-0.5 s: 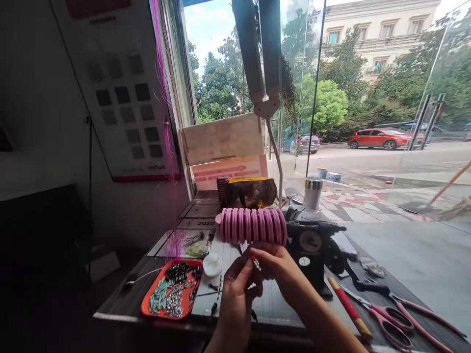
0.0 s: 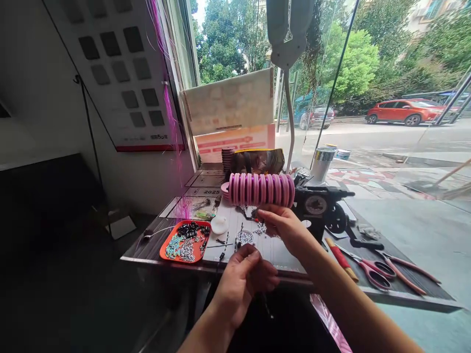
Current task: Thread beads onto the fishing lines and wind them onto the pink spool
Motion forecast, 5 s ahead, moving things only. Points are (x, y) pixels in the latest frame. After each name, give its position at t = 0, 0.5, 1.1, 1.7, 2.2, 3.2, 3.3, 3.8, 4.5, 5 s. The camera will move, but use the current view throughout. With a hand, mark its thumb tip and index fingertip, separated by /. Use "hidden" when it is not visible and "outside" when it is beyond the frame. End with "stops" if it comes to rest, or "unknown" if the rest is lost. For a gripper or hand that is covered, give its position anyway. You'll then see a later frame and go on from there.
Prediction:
beaded fishing line: (252, 240) (252, 248) (252, 252) (249, 264) (249, 256) (252, 263) (252, 263) (251, 262) (251, 256) (256, 248)
left hand: (261, 251)/(257, 256) (257, 257)/(259, 264) (256, 267)/(258, 275) (255, 267)/(261, 272) (258, 268)/(262, 271) (259, 275)/(262, 274) (259, 274)/(262, 273) (258, 273)/(264, 273) (257, 233)/(257, 229) (259, 210)/(258, 216)
right hand: (259, 212)/(260, 217) (258, 211)/(259, 216) (259, 211)/(258, 214) (251, 259)/(254, 266) (254, 263)/(258, 276) (260, 271)/(260, 278) (259, 270)/(259, 278) (260, 270)/(260, 278) (256, 264)/(261, 271) (260, 255)/(260, 255)

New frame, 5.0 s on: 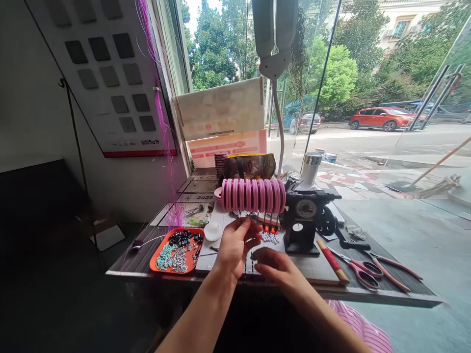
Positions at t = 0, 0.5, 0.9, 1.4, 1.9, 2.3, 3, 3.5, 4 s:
beaded fishing line: (251, 256) (253, 244) (248, 249) (250, 251) hidden hidden (246, 271) stops
beaded fishing line: hidden hidden hidden hidden (256, 240) (261, 234) (256, 268) (255, 273) (256, 272)
left hand: (253, 217)/(252, 223) (255, 245)/(255, 255) (253, 254)/(256, 262) (254, 256)/(260, 257) (253, 252)/(252, 246) (265, 235)/(269, 233) (258, 282)/(262, 297) (254, 314)/(259, 330) (260, 346)/(266, 327)
right hand: (255, 263)/(255, 263) (252, 214)/(252, 222) (251, 232)/(253, 239) (254, 250)/(256, 260) (259, 227)/(257, 231) (262, 229)/(258, 230) (261, 224)/(261, 225) (261, 224)/(262, 225) (265, 223)/(265, 225)

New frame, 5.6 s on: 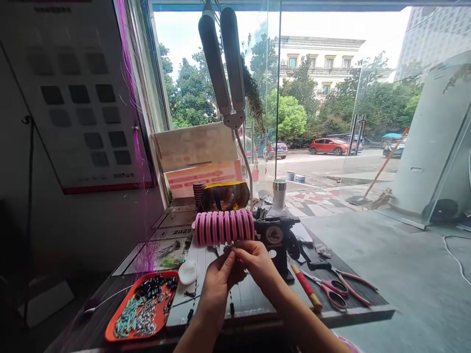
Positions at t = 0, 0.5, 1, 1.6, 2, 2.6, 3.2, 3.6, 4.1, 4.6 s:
beaded fishing line: (231, 298) (237, 293) (236, 304) (233, 317) (233, 317) (233, 317) (233, 316) (233, 315) (232, 302) (235, 277)
left hand: (238, 255)/(241, 257) (238, 265)/(236, 270) (240, 316)/(242, 333) (236, 352)/outside outside outside outside (236, 341)/(236, 324) (236, 254)/(239, 261) (237, 277)/(237, 286)
right hand: (233, 249)/(233, 256) (230, 251)/(232, 258) (235, 258)/(237, 264) (235, 260)/(238, 268) (236, 259)/(239, 268) (237, 260)/(239, 267) (237, 259)/(239, 267) (236, 257)/(238, 262) (236, 252)/(238, 259) (232, 253)/(233, 258)

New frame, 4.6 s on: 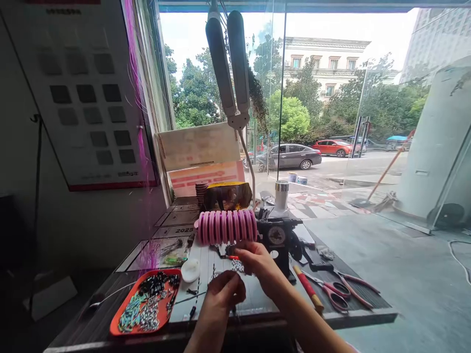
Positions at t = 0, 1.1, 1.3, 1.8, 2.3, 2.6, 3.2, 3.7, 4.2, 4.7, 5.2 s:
beaded fishing line: (236, 275) (234, 310) (235, 310) (243, 268) (243, 302) (235, 312) (235, 311) (234, 309) (239, 305) (233, 293) (234, 309)
left hand: (239, 274)/(238, 283) (241, 338)/(250, 350) (240, 331)/(246, 338) (250, 273)/(252, 266) (246, 303)/(253, 321) (244, 338)/outside outside outside (248, 252)/(252, 259) (249, 304)/(249, 322) (245, 324)/(249, 341)
right hand: (234, 250)/(235, 256) (240, 328)/(245, 348) (246, 293)/(244, 294) (244, 258)/(241, 263) (242, 262)/(240, 271) (242, 265)/(241, 269) (244, 260)/(245, 264) (244, 248)/(240, 251) (240, 248)/(243, 256) (242, 256)/(242, 264) (242, 255)/(242, 262)

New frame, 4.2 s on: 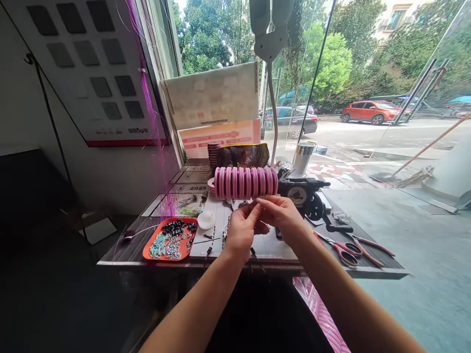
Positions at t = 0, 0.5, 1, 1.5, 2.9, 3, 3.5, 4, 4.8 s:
beaded fishing line: (252, 248) (247, 238) (247, 251) (247, 252) (248, 250) (248, 245) (261, 237) (246, 248) (247, 249)
left hand: (266, 203)/(268, 211) (263, 248)/(261, 261) (257, 262)/(260, 275) (253, 270)/(259, 281) (254, 269)/(258, 273) (256, 251)/(254, 242) (264, 229)/(265, 237) (254, 256)/(259, 260) (259, 257)/(256, 241)
right hand: (256, 200)/(258, 207) (258, 207)/(257, 215) (257, 206)/(257, 213) (258, 207)/(257, 213) (259, 205)/(257, 211) (259, 205)/(257, 211) (261, 206)/(263, 215) (256, 247)/(256, 260) (261, 211)/(258, 215)

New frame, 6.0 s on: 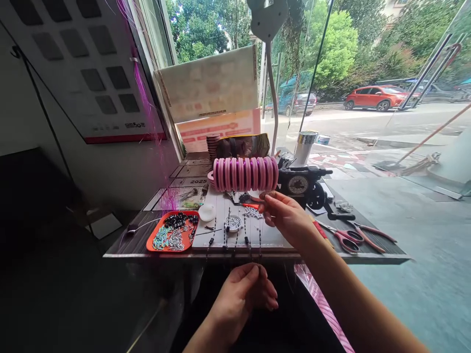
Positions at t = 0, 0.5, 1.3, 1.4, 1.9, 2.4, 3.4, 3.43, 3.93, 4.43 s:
beaded fishing line: (261, 241) (261, 242) (261, 242) (261, 243) (261, 231) (260, 238) (260, 240) stops
left hand: (262, 265)/(267, 278) (261, 276)/(267, 290) (259, 293)/(265, 278) (266, 291)/(271, 275) (271, 197)/(273, 206) (265, 245)/(264, 260) (259, 263)/(261, 275) (259, 263)/(261, 275) (258, 265)/(262, 279) (256, 269)/(260, 280)

